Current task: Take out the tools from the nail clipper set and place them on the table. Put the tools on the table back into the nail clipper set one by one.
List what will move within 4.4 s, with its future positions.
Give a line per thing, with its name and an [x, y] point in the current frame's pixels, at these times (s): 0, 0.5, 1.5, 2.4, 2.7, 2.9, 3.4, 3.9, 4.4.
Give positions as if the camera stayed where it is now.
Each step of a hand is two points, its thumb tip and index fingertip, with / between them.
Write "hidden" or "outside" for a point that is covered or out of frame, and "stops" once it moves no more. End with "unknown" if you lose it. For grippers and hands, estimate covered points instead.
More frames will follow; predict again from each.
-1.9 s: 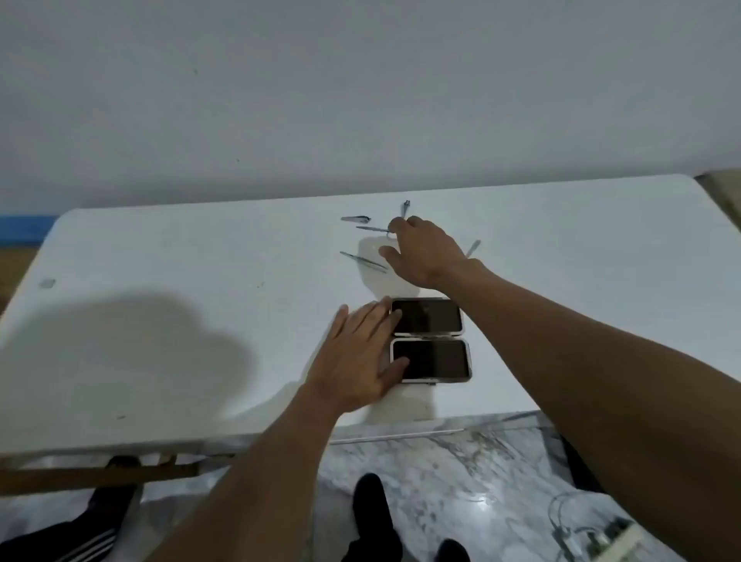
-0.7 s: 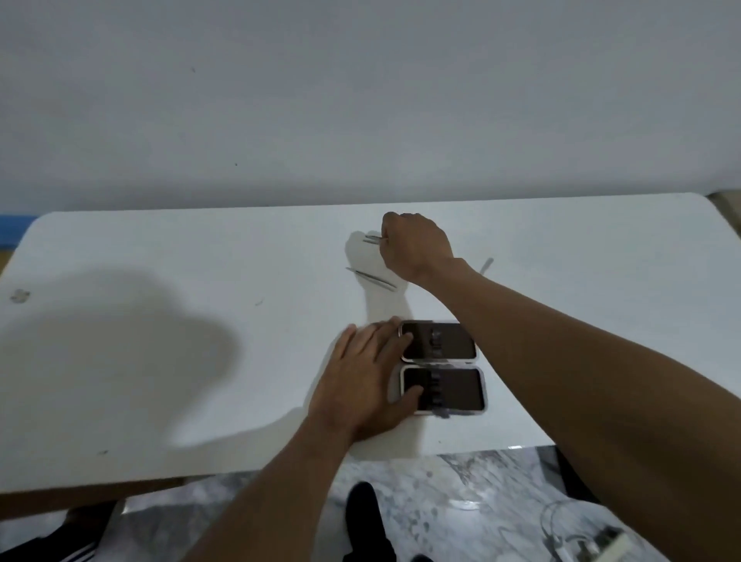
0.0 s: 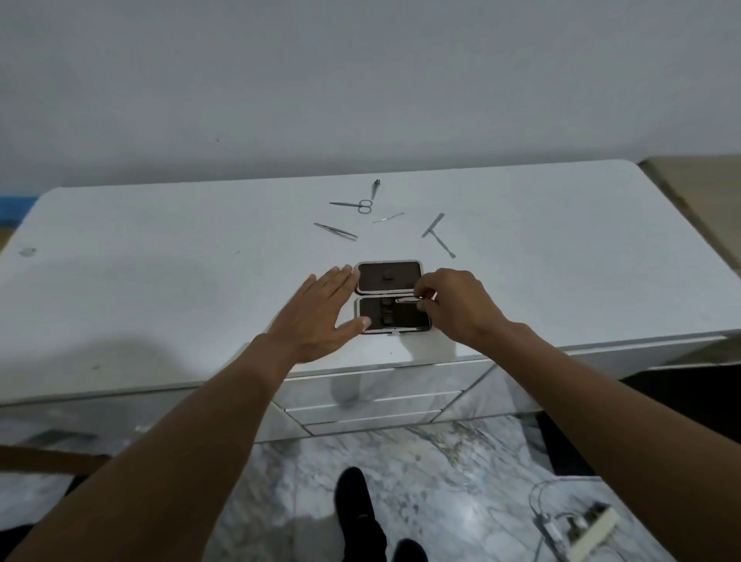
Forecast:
small silver nail clipper: [409, 300] [410, 301] [386, 304] stops
slanted silver nail clipper: [375, 189] [375, 189] [375, 189] [375, 189] [376, 192] [377, 194] [386, 219] [415, 311] [397, 317]
right hand: [422, 298]/[417, 292] [424, 299]/[419, 294] [404, 300]/[393, 299] [379, 204]/[383, 210] [386, 193]/[376, 185] [391, 189]/[384, 188] [394, 221]/[392, 216] [427, 313]/[419, 306] [412, 315]/[402, 309]

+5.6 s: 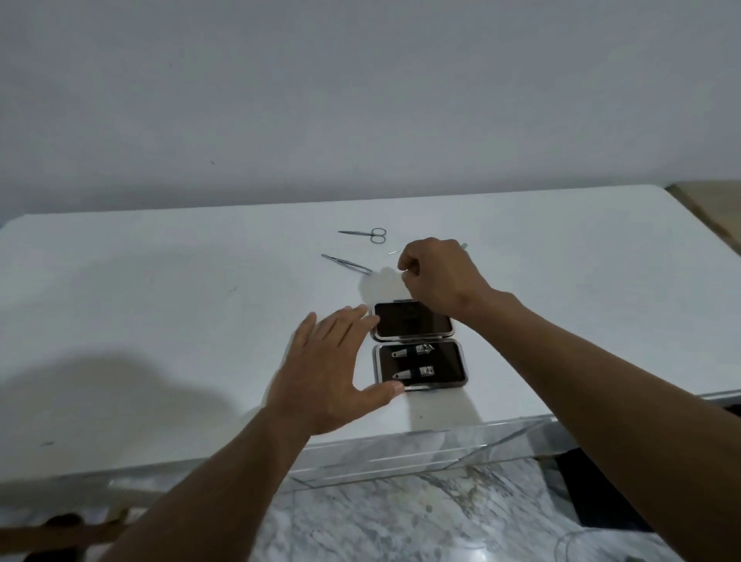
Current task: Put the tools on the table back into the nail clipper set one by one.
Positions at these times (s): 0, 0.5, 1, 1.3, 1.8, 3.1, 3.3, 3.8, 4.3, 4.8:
small silver scissors: [367, 234] [367, 234] [370, 237] [382, 238] [465, 327] [424, 361] stops
right hand: [412, 269]/[400, 266] [389, 239]/[388, 246] [392, 229]/[392, 222] [399, 240]/[401, 241] [488, 322]/[478, 322] [457, 352]/[444, 357] [451, 351]/[440, 359] [452, 356]/[442, 361] [458, 293]/[448, 297] [367, 251]/[371, 249]

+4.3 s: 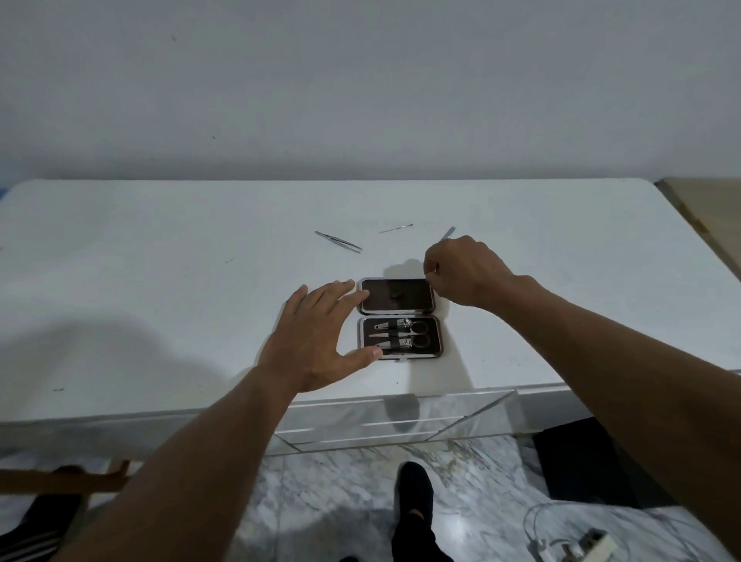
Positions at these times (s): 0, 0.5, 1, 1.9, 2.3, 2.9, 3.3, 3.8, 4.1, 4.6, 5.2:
silver tweezers: [339, 241] [339, 241] [337, 238] [424, 292] [420, 292] [420, 294] [406, 296] [398, 296] stops
right hand: [440, 274]/[431, 277] [357, 230]/[362, 229] [352, 234]/[350, 230] [437, 291]/[439, 293] [442, 289]/[431, 287] [448, 288]/[434, 290] [431, 287]/[421, 290] [419, 294]/[411, 289] [424, 292]/[412, 293] [417, 292]/[411, 290] [472, 261]/[470, 264]

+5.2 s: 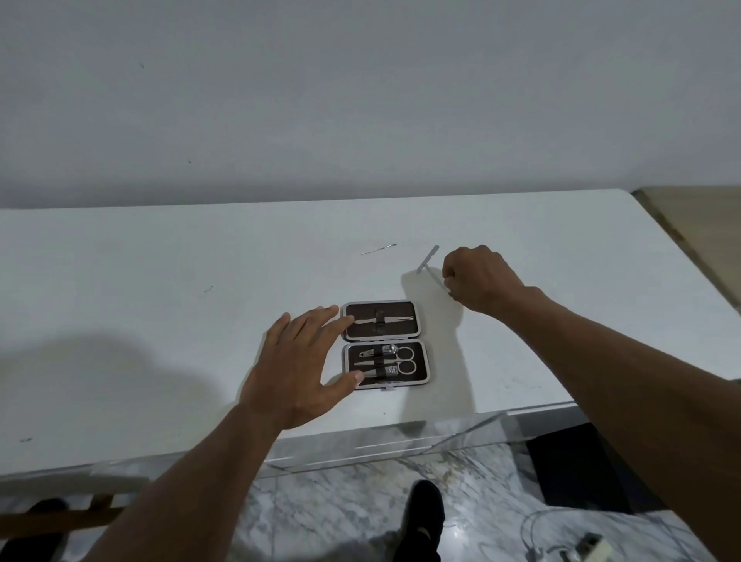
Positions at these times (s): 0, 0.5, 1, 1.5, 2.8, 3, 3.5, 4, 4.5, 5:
flat metal nail file: [428, 258] [423, 261] [416, 255] [414, 251] [406, 244] [409, 243] [422, 274] [417, 302] [410, 304] [409, 329]
right hand: [457, 280]/[455, 284] [441, 254]/[428, 253] [435, 247]/[431, 243] [436, 246]/[435, 241] [427, 257]/[430, 248] [422, 258]/[425, 248] [437, 256]/[420, 262] [426, 297]/[425, 297] [427, 309]/[420, 309] [426, 325]/[420, 325]

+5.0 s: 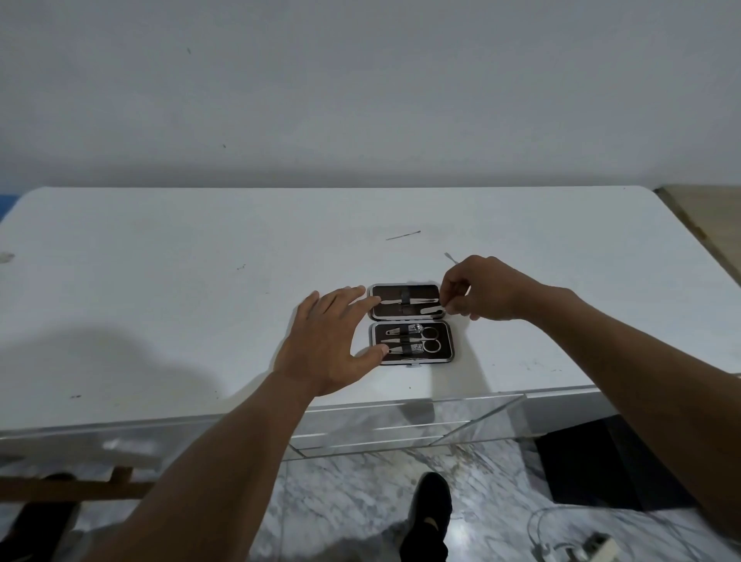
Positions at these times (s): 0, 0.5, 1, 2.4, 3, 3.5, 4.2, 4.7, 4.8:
flat metal nail file: [437, 309] [431, 311] [426, 311] [400, 313] stops
thin metal cuticle pusher: [454, 261] [454, 261] [454, 261] [454, 261] [454, 261] [454, 261] [463, 276] [464, 279] [467, 284]
right hand: [452, 307]/[446, 307] [455, 301]/[440, 302] [449, 304]/[430, 305] [427, 304]/[414, 305] [444, 287]/[437, 291] [471, 270]/[471, 281] [461, 280]/[465, 263] [470, 271]/[462, 270] [471, 270]/[467, 272]

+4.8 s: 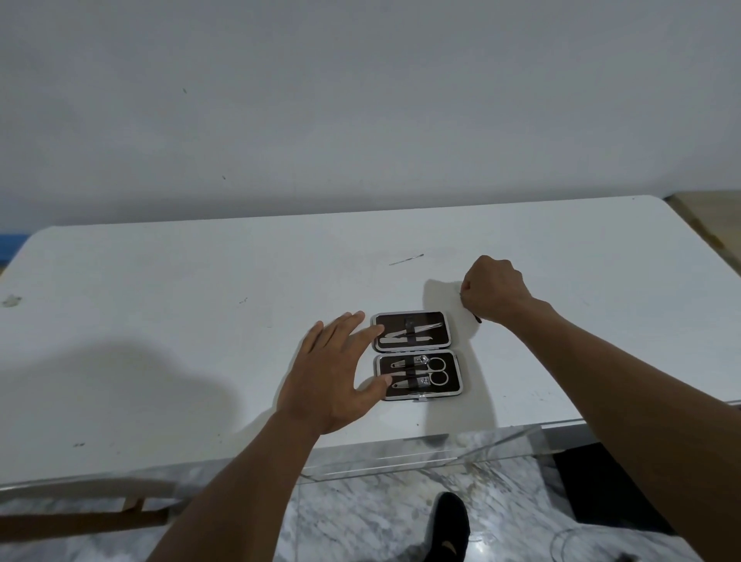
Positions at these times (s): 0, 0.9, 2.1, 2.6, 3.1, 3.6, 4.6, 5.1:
thin metal cuticle pusher: [472, 312] [466, 310] [461, 309] [452, 304] [443, 306] [436, 323] [406, 321] [410, 320]
right hand: [477, 295]/[472, 296] [473, 295]/[473, 295] [471, 313]/[464, 316] [454, 326]/[439, 288] [451, 299]/[455, 300] [471, 311]/[450, 316] [437, 313]/[421, 318] [438, 297]/[435, 302]

